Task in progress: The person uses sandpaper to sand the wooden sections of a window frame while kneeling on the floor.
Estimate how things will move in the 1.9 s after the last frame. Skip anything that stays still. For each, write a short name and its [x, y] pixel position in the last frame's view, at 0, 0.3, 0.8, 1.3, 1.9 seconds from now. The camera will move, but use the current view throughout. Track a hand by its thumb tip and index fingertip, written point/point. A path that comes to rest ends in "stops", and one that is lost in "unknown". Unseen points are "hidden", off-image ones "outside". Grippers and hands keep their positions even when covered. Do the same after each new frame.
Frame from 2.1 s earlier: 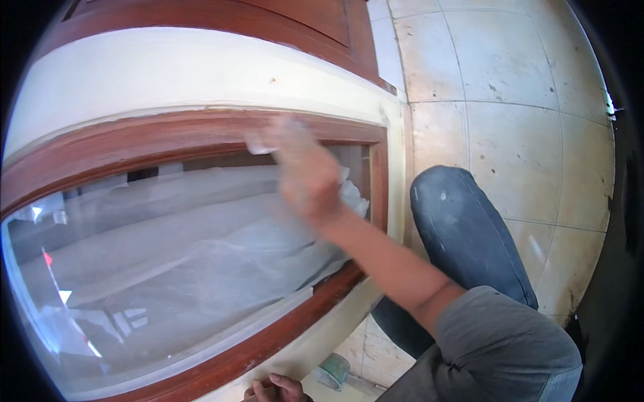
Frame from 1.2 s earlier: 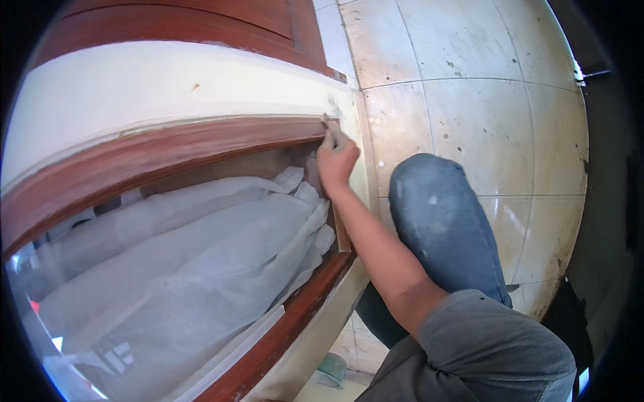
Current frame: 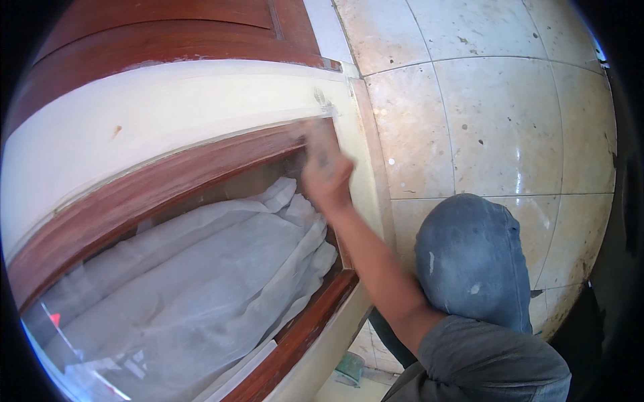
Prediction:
folded reddish-brown sandpaper: [302, 129] [320, 119] [308, 130] [328, 131] [324, 138]
right hand: [312, 142]/[303, 126] [324, 131]/[320, 120] [318, 140]/[312, 129] [330, 135]/[324, 132] [326, 144]/[320, 136]

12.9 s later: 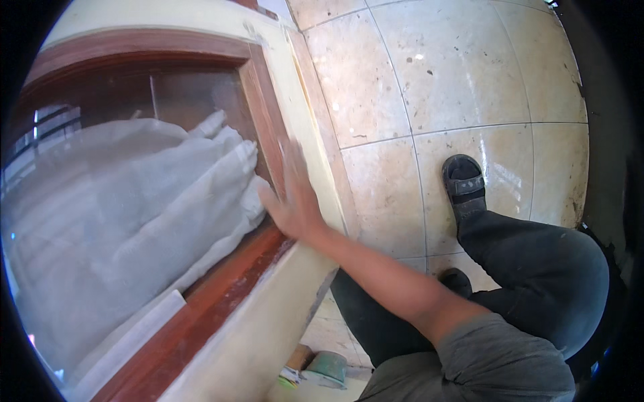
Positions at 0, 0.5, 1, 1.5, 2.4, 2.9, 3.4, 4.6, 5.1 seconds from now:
folded reddish-brown sandpaper: hidden hidden [254, 50] [284, 148] [277, 197] [277, 175] [263, 125] [236, 71] hidden
right hand: [253, 179]/[278, 134] [247, 117]/[273, 92] [225, 85]/[257, 55] [251, 196]/[276, 134] [257, 253]/[284, 192] [256, 234]/[278, 163] [248, 205]/[277, 140] [223, 122]/[246, 70] [223, 130]/[244, 86]

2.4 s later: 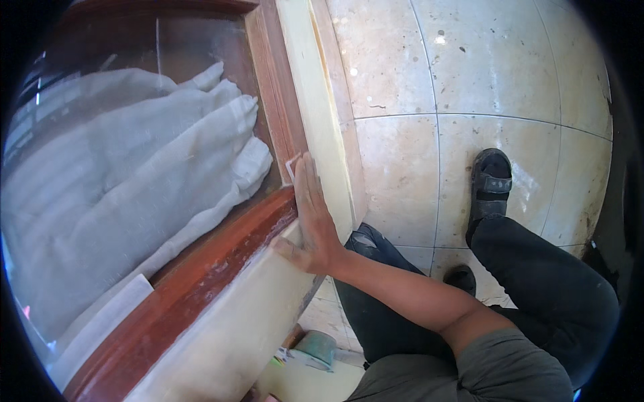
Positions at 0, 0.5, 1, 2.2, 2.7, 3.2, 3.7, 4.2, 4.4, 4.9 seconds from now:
folded reddish-brown sandpaper: [294, 168] [295, 142] [282, 81] [254, 21] hidden hidden hidden [304, 156] [308, 174] [321, 172]
left hand: outside outside [219, 397]/outside [211, 342]/[171, 364] [208, 337]/[168, 359] [227, 373]/[184, 391] outside outside outside [241, 396]/outside
right hand: [265, 234]/[302, 162] [264, 210]/[296, 128] [257, 175]/[297, 101] [234, 75]/[266, 21] [233, 84]/[262, 38] [255, 188]/[280, 118] [286, 234]/[307, 160] [292, 248]/[313, 169] [306, 254]/[315, 183] [327, 184]/[321, 164]

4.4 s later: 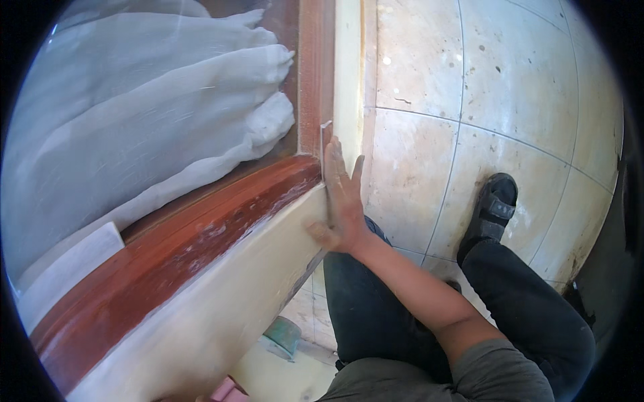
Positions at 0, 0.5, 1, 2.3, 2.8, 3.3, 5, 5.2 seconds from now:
folded reddish-brown sandpaper: [327, 135] [340, 138] [414, 105] [385, 78] [406, 46] hidden hidden hidden
left hand: [192, 398]/outside [186, 387]/outside [171, 389]/outside [210, 399]/outside [219, 394]/outside outside unknown
right hand: [296, 223]/[330, 147] [341, 153]/[345, 128] [411, 98]/[415, 115] [367, 53]/[382, 76] [398, 16]/[394, 32] unknown

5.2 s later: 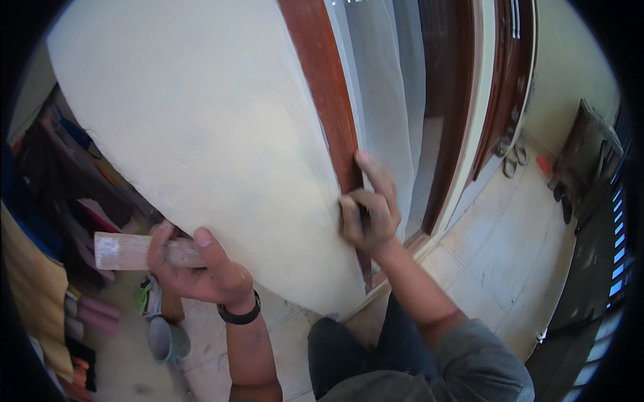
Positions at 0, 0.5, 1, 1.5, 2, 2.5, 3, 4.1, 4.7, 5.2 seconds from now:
folded reddish-brown sandpaper: [367, 212] [359, 193] [365, 189] [396, 244] [415, 297] [433, 302] [428, 304] [384, 235] [398, 221] [382, 240]
small wooden block: [148, 252] [179, 278] [191, 270] [247, 323] [393, 300] [414, 295] [420, 290] [385, 223] [399, 204] [384, 225]
left hand: [200, 231]/[166, 221] [243, 236]/[184, 242] [243, 250]/[187, 241] [282, 323]/[223, 309] [392, 308]/[381, 293] [409, 304]/[408, 294] [414, 299]/[413, 288] [367, 261]/[368, 219] [377, 270]/[374, 225] [372, 270]/[363, 223]
right hand: [344, 192]/[359, 190] [350, 187]/[381, 164] [353, 205]/[361, 188] [405, 242]/[417, 228] [419, 282]/[418, 276] [433, 291]/[451, 271] [434, 311]/[447, 284] [371, 253]/[407, 216] [382, 249]/[417, 208] [379, 256]/[405, 219]

